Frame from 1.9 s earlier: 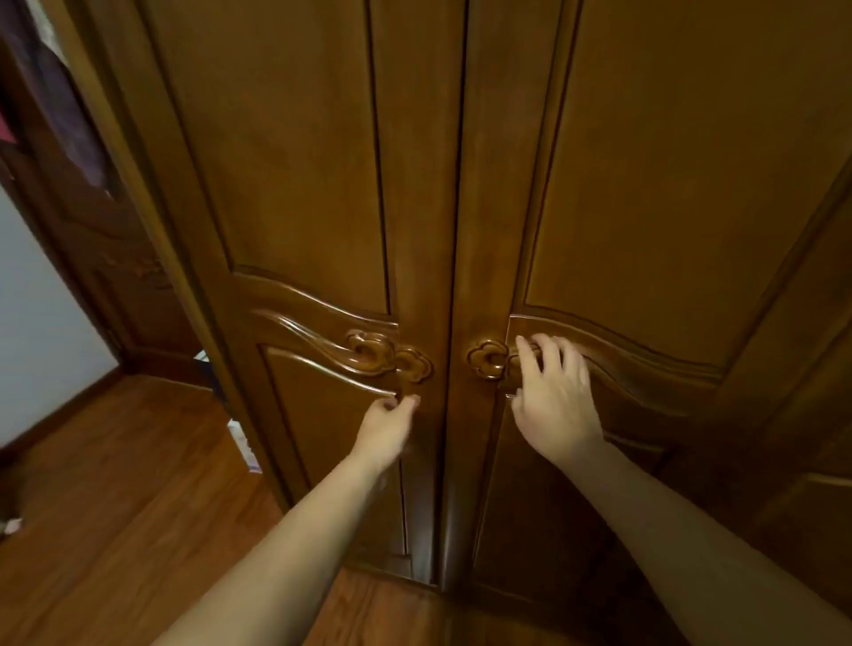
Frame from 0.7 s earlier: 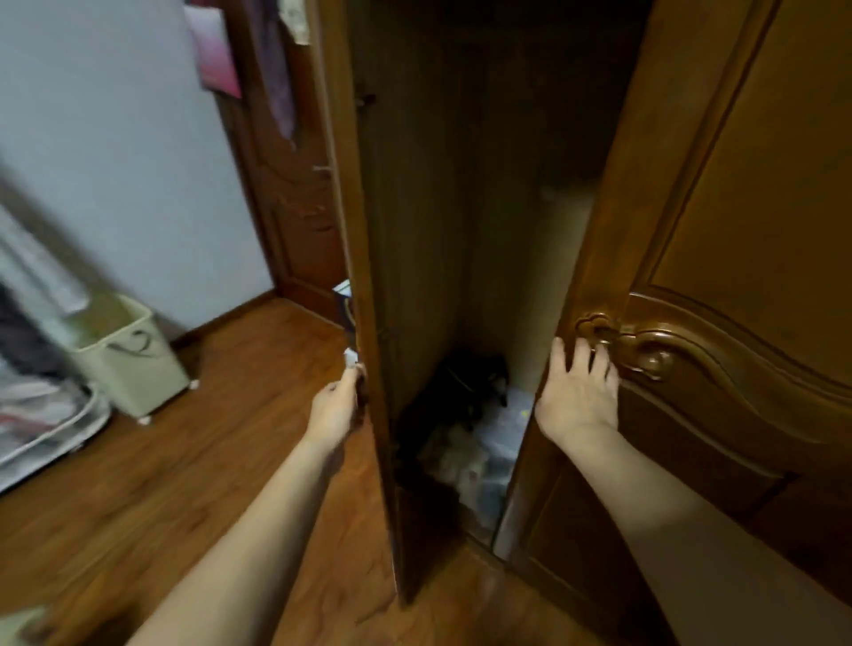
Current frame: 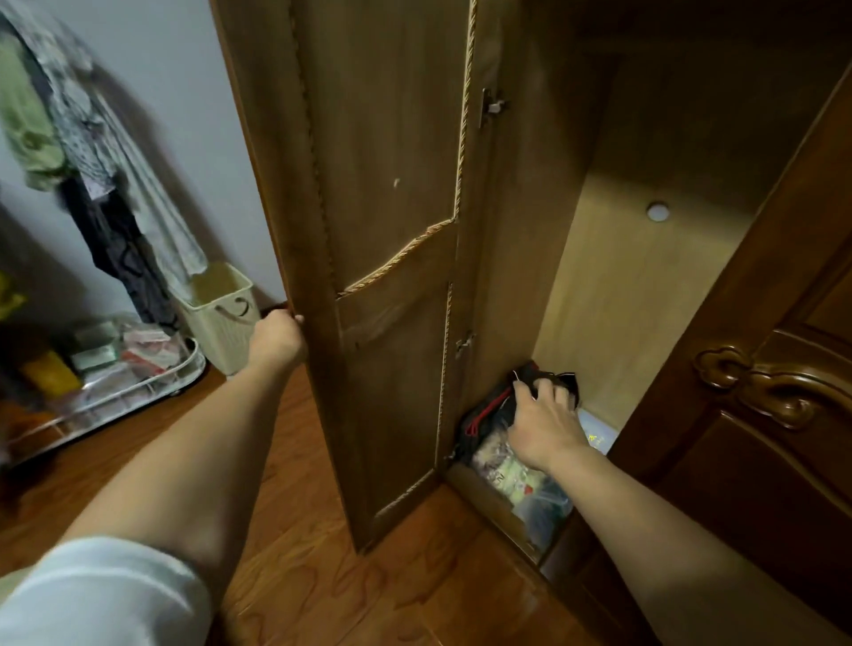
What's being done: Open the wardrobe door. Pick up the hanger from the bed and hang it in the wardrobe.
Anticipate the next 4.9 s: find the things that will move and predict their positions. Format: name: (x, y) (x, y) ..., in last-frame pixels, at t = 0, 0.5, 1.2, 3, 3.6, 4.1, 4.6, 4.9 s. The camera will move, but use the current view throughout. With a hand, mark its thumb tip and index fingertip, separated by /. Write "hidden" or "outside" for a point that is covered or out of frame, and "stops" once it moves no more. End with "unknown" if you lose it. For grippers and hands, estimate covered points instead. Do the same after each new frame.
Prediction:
wooden wardrobe door: (383, 260) (367, 247) hidden hidden hidden hidden hidden hidden
light blue hanger: hidden hidden outside outside (16, 640) outside outside outside
left hand: (299, 317)/(298, 331) (286, 302)/(287, 313) outside outside outside outside outside outside
right hand: (512, 424)/(519, 379) (431, 383)/(440, 348) (231, 512)/(224, 503) outside/(71, 639) (23, 589)/(32, 589) outside outside outside

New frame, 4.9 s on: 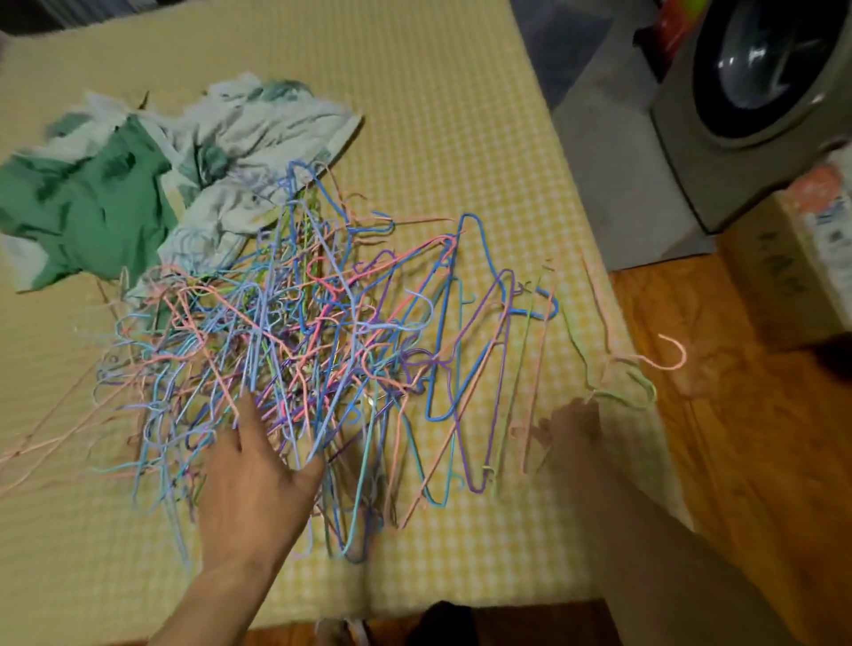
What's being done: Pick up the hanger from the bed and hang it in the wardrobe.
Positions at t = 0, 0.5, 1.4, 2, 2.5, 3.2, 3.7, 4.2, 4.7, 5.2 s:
light blue hanger: (319, 320) (358, 373) (362, 419) (338, 396) (423, 434) (139, 492) outside outside (146, 522) outside
pink hanger: (575, 353) (601, 384) (622, 416) (612, 344) (575, 408) outside outside outside outside outside
lime green hanger: (549, 380) (578, 468) (587, 468) (587, 412) (476, 512) (195, 463) outside outside outside outside
left hand: (321, 459)/(244, 393) (368, 508)/(373, 466) (350, 581)/(349, 548) (325, 531)/(319, 502) (376, 633)/(406, 645) (27, 594)/(39, 629) outside outside outside outside
right hand: (556, 408)/(561, 401) (585, 464)/(594, 443) (637, 495)/(634, 466) (627, 417)/(621, 392) (517, 583)/(535, 531) outside outside outside outside unknown

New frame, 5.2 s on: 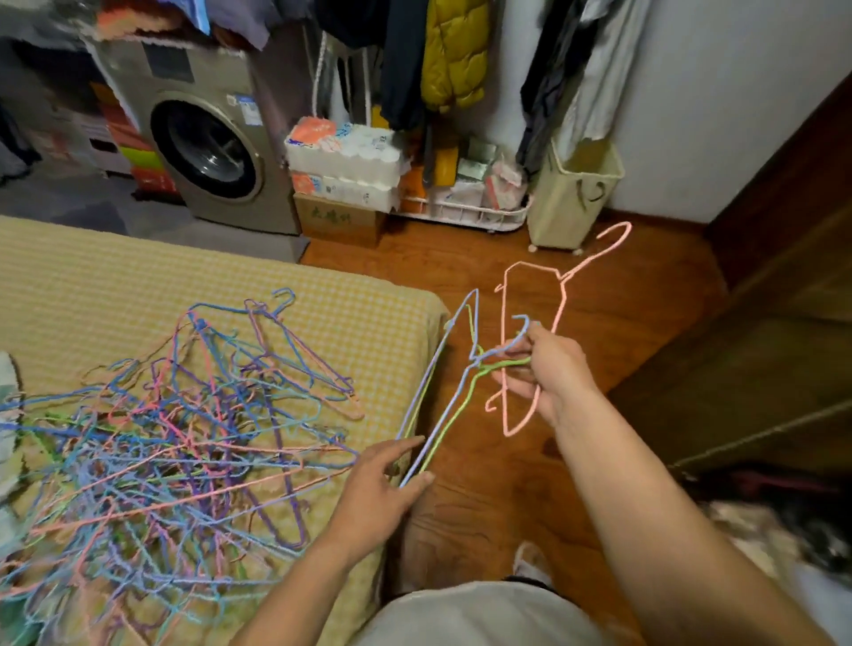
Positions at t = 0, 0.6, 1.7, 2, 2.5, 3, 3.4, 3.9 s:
light blue hanger: (446, 380) (705, 533) outside outside outside outside outside outside
pink hanger: (532, 333) (764, 533) outside outside outside outside stops
lime green hanger: (455, 393) (728, 549) outside outside outside outside outside outside
left hand: (431, 477)/(428, 442) (672, 607)/(675, 590) outside outside outside outside outside outside
right hand: (529, 327)/(507, 341) (845, 638)/(829, 594) unknown

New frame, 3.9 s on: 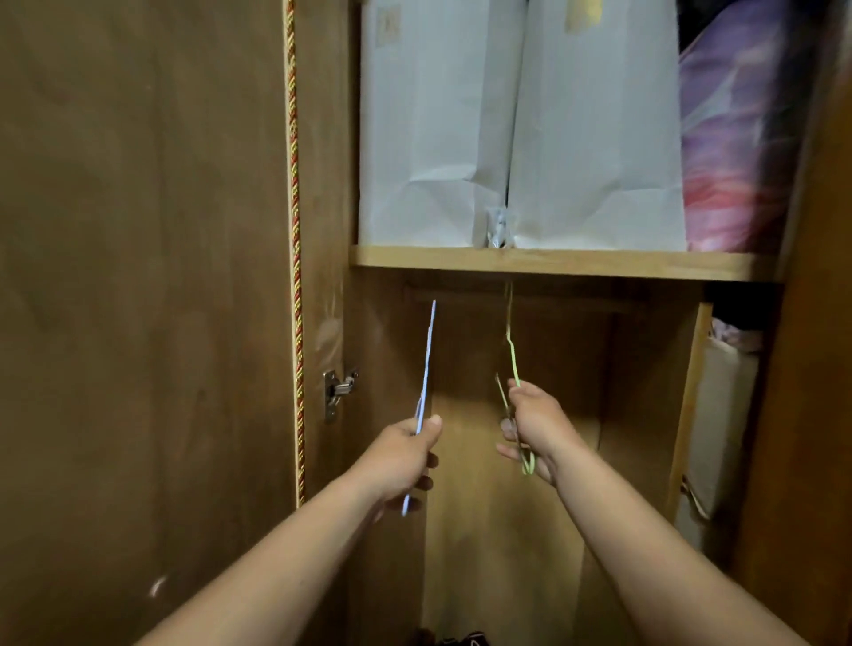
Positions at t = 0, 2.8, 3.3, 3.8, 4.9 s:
left hand: (436, 413)/(444, 429) outside outside outside outside
right hand: (514, 388)/(505, 377) outside outside outside outside

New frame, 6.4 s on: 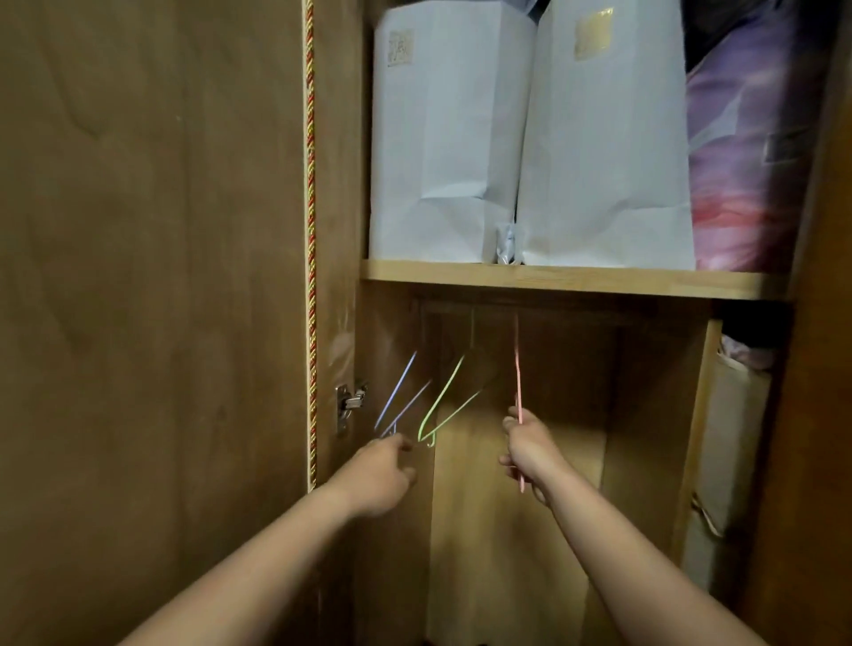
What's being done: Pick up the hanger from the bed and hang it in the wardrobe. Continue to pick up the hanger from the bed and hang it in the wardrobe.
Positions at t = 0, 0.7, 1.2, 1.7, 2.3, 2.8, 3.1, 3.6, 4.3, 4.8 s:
light blue hanger: (403, 393) (396, 377) (406, 404) hidden hidden hidden hidden hidden hidden hidden
pink hanger: (519, 400) (420, 386) (418, 407) hidden hidden hidden hidden hidden hidden hidden
lime green hanger: (449, 397) (401, 382) (412, 405) hidden hidden hidden hidden hidden hidden hidden
left hand: (416, 468)/(415, 438) (391, 437)/(392, 409) (430, 575)/(422, 585) unknown
right hand: (511, 419)/(506, 410) (408, 377)/(412, 382) (400, 597)/(403, 580) outside unknown

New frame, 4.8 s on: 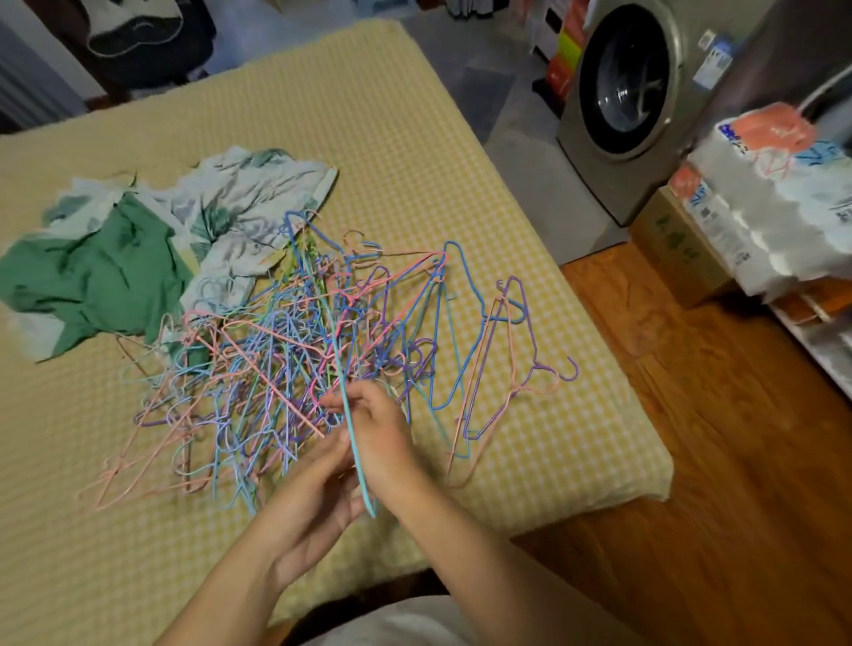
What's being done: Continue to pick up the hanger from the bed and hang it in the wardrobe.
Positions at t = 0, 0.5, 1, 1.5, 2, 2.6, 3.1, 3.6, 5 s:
turquoise hanger: (339, 373) (374, 361) (278, 377) (272, 345) (263, 334) (290, 352) (300, 355) (325, 357) (322, 368)
salmon pink hanger: (493, 393) (493, 393) (484, 397) (532, 438) (579, 439) (611, 458) (622, 419) (604, 359) (516, 398)
purple hanger: (509, 357) (509, 357) (504, 359) (503, 370) (528, 368) (559, 476) stops
dark blue hanger: (458, 324) (458, 324) (458, 324) (488, 390) (503, 388) (492, 419) stops
left hand: (358, 432)/(382, 422) (345, 393)/(340, 374) (291, 465)/(287, 425) (293, 437)/(314, 419) (317, 413)/(345, 410) (317, 433)/(341, 436) (321, 433)/(342, 437) (334, 439)/(344, 445) (314, 454)/(322, 453)
right hand: (353, 418)/(328, 407) (398, 407)/(395, 392) (509, 338)/(497, 341) (532, 218)/(503, 282) (534, 305)/(533, 315) (597, 320)/(597, 329) (602, 346)/(601, 348) (574, 323)/(583, 334) (573, 319)/(564, 323)

